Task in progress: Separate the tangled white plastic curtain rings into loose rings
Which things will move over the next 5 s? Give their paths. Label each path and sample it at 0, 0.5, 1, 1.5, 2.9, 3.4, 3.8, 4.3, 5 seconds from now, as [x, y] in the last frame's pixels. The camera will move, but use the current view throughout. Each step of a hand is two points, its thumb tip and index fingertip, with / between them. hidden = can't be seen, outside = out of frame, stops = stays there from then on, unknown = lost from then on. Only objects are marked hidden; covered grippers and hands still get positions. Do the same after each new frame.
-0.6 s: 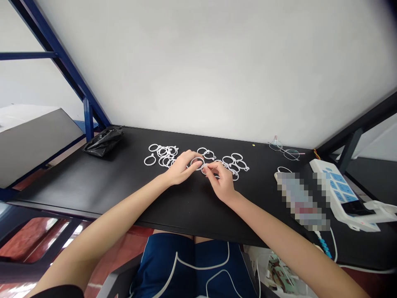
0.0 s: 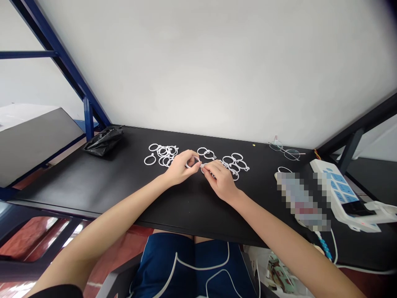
left hand: [201, 163]/[198, 161] [200, 165]/[198, 165] [199, 166]/[197, 165] [201, 166]/[197, 166] [201, 167]/[198, 165] [202, 167]/[200, 166] [201, 165]/[201, 167] stops
right hand: [205, 170]/[201, 173] [203, 170]/[204, 178] [202, 171]/[203, 179] [202, 172]/[206, 182] [202, 171]/[203, 182] stops

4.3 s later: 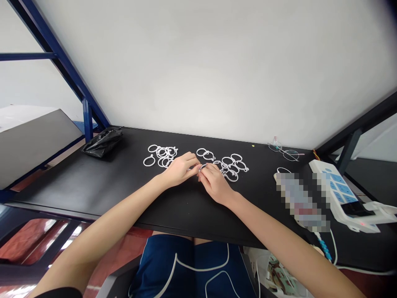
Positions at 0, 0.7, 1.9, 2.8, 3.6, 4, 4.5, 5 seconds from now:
white plastic curtain ring: [194, 167] [193, 167] [184, 172] stops
left hand: [201, 166]/[198, 171] [201, 166]/[198, 170] [191, 157]/[187, 161] [189, 157]/[187, 160] [197, 158]/[201, 152] [202, 156]/[203, 156] [200, 155]/[200, 156] [204, 161]/[203, 157]
right hand: [201, 173]/[201, 182] [201, 173]/[201, 182] [197, 176]/[196, 180] [197, 177]/[196, 180] [200, 176]/[198, 181] [200, 176]/[199, 181] [204, 171]/[202, 176] [213, 160]/[214, 150]

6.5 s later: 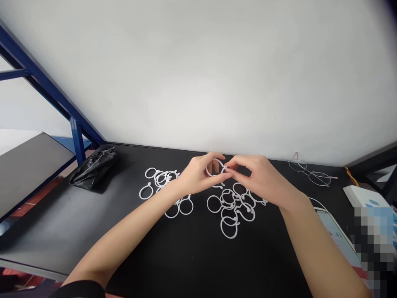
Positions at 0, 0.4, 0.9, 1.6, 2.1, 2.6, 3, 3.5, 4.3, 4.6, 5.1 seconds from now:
white plastic curtain ring: [215, 169] [214, 173] [216, 181] [216, 184] [215, 187] [207, 195] [203, 200] [200, 200] [210, 196] [214, 197] [220, 190]
left hand: [229, 176]/[223, 162] [229, 190]/[218, 172] [234, 201]/[221, 180] [236, 204]/[220, 184] [236, 211]/[217, 184] [209, 177]/[200, 178] [204, 193]/[203, 189] [194, 191]/[192, 195] [210, 185]/[205, 190] [215, 186]/[209, 191] [249, 222]/[235, 176]
right hand: [228, 170]/[227, 176] [228, 178]/[230, 184] [233, 188]/[227, 188] [233, 191]/[230, 198] [232, 193]/[230, 199] [221, 171]/[219, 178] [219, 178]/[218, 179] [220, 179]/[219, 180] [222, 195]/[218, 192] [228, 194]/[224, 197] [244, 190]/[242, 192]

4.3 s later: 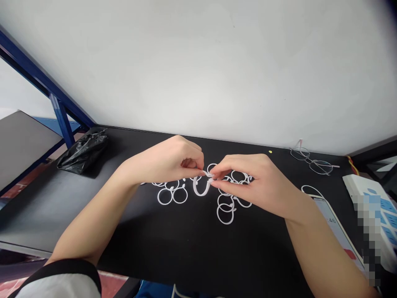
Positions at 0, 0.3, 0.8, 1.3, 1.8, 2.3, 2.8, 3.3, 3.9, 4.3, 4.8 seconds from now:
white plastic curtain ring: [202, 184] [205, 185] [214, 179] [213, 177] [208, 178] [206, 177] [205, 180] stops
left hand: [202, 172]/[197, 177] [208, 173]/[201, 178] [244, 217]/[232, 162] [242, 206]/[225, 164] [223, 187]/[214, 174] [218, 183]/[212, 173] [217, 189]/[215, 177] [217, 190]/[217, 179] stops
right hand: [215, 183]/[211, 180] [222, 183]/[217, 185] [241, 179]/[239, 181] [240, 180]/[235, 184] [233, 178]/[227, 184] [237, 182]/[233, 187] [233, 185]/[232, 190] [236, 187]/[233, 195] [233, 191]/[228, 194] [233, 190]/[229, 195] [235, 188]/[230, 197]

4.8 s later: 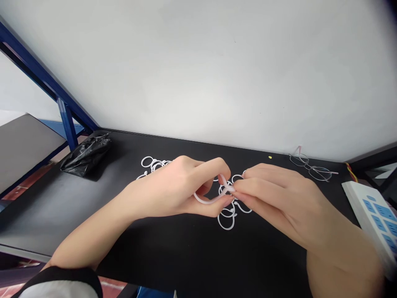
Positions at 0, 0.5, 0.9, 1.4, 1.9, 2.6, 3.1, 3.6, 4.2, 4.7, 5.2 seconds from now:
white plastic curtain ring: [210, 188] [210, 187] [211, 186] [211, 186] [210, 185] [206, 184] [204, 176] [198, 183] stops
left hand: [225, 196]/[224, 188] [223, 195]/[223, 186] [224, 197]/[223, 185] [225, 197]/[223, 186] [228, 196]/[223, 188] [217, 184]/[219, 187] [208, 176]/[206, 179] [191, 183]/[187, 180] [206, 177]/[205, 160] [231, 193]/[218, 172] [226, 194]/[221, 175]
right hand: [241, 195]/[236, 203] [240, 196]/[233, 200] [239, 195]/[236, 202] [239, 196]/[234, 200] [238, 192]/[234, 200] [221, 172]/[222, 175] [222, 169]/[221, 170] [223, 167]/[222, 169] [224, 165]/[225, 167] [229, 168]/[230, 167] [235, 188]/[233, 181]

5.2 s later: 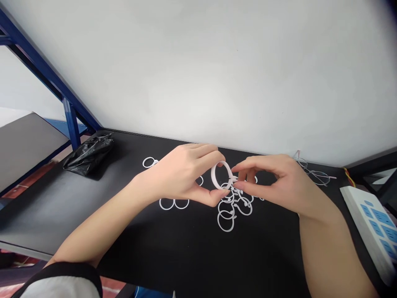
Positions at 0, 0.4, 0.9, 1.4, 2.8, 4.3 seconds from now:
white plastic curtain ring: [221, 175] [220, 175] [217, 176] [215, 176] [214, 179] [215, 182]
left hand: [226, 188]/[222, 171] [225, 189]/[224, 170] [238, 196]/[226, 170] [234, 191]/[224, 173] [238, 196]/[224, 176] [235, 197]/[225, 179]
right hand: [235, 183]/[232, 177] [236, 183]/[237, 187] [237, 184]/[238, 191] [238, 188]/[245, 199] [240, 187]/[243, 201] [238, 192]/[233, 194]

